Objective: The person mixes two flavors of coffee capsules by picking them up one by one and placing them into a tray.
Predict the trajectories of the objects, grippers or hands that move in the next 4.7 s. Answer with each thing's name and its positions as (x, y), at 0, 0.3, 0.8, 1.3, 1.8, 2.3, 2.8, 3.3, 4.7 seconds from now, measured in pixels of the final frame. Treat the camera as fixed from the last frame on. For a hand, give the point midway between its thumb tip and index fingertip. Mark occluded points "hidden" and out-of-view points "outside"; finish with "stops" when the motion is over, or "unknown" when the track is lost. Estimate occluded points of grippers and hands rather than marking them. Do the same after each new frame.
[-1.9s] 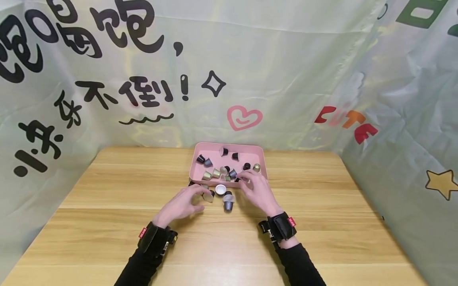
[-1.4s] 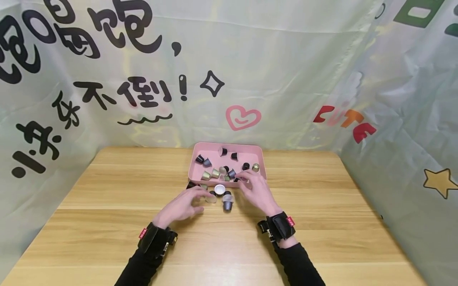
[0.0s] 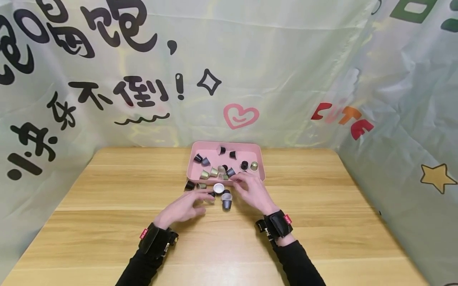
gray coffee capsule: (211, 197) (212, 198) (212, 207) (212, 209) (212, 211) (208, 209) (206, 204) (199, 187) (197, 167)
left hand: (213, 207) (215, 208) (216, 212) (216, 215) (217, 217) (214, 213) (212, 209) (208, 189) (196, 180)
right hand: (236, 183) (234, 185) (233, 186) (232, 189) (232, 191) (232, 191) (234, 189) (233, 188) (232, 198)

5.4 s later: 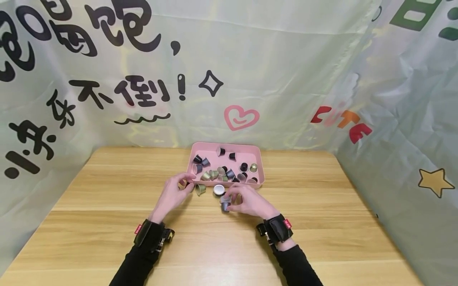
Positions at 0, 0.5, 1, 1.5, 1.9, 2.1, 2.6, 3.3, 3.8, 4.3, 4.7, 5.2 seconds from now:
right hand: (228, 207) (226, 209) (223, 212) (225, 213) (225, 212) (226, 209) (226, 204) (225, 200) (225, 195) (231, 182) (236, 173) (238, 169)

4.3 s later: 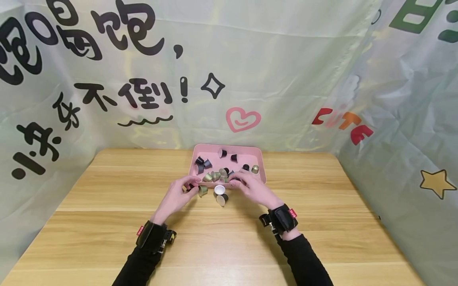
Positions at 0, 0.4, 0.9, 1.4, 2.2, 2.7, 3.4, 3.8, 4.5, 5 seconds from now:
left hand: (201, 187) (202, 187) (203, 187) (203, 188) (217, 202) (220, 203) (218, 201) (214, 195) (208, 195) (208, 200)
right hand: (232, 183) (237, 175) (239, 170) (236, 173) (237, 178) (237, 179) (247, 178) (252, 176) stops

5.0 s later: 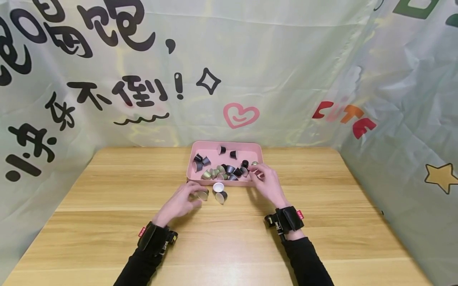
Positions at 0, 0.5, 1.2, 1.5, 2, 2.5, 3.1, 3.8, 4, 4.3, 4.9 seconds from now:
gold coffee capsule: (203, 195) (199, 199) (200, 190) (203, 171) (221, 156) stops
left hand: (206, 198) (206, 205) (207, 192) (210, 170) (201, 169) (196, 179) (198, 181) (208, 188) stops
right hand: (253, 172) (261, 166) (264, 164) (263, 165) (261, 166) (254, 171) (250, 174) (242, 184) (241, 184) (242, 183) (245, 180)

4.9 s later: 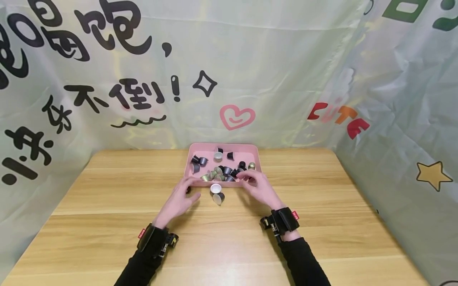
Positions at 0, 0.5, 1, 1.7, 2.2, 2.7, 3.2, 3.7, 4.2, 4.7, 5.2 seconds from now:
gray capsule with white lid: (215, 189) (215, 189) (215, 189) (215, 189) (215, 189) (215, 189) (215, 189) (215, 189) (215, 189) (207, 212) (194, 180)
left hand: (203, 189) (203, 189) (203, 189) (209, 194) (219, 208) (215, 204) (207, 198) (212, 201) (220, 208) (213, 218) (207, 182)
right hand: (242, 181) (242, 181) (242, 181) (241, 182) (238, 190) (240, 185) (245, 182) stops

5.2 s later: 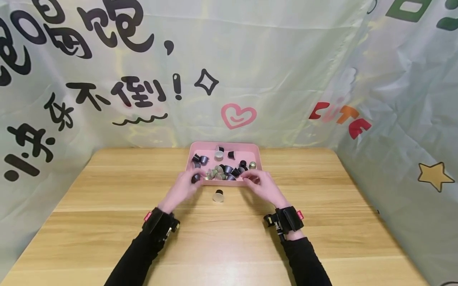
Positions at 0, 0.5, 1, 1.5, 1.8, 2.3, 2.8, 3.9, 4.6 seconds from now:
gray capsule with white lid: (195, 179) (197, 169) (194, 173) stops
black coffee capsule: (218, 195) (218, 195) (218, 195) (218, 195) (220, 196) (224, 199) (226, 200) (230, 184) (230, 186)
black coffee capsule: (187, 188) (187, 188) (187, 188) (187, 188) (187, 188) (187, 188) (187, 188) (186, 188) (194, 203)
left hand: (208, 181) (204, 169) (190, 182) (189, 183) (190, 184) (192, 184) (193, 185) (194, 185) (207, 200)
right hand: (246, 180) (247, 179) (236, 188) (226, 196) (223, 198) (224, 202) (225, 204) (229, 185) (228, 188)

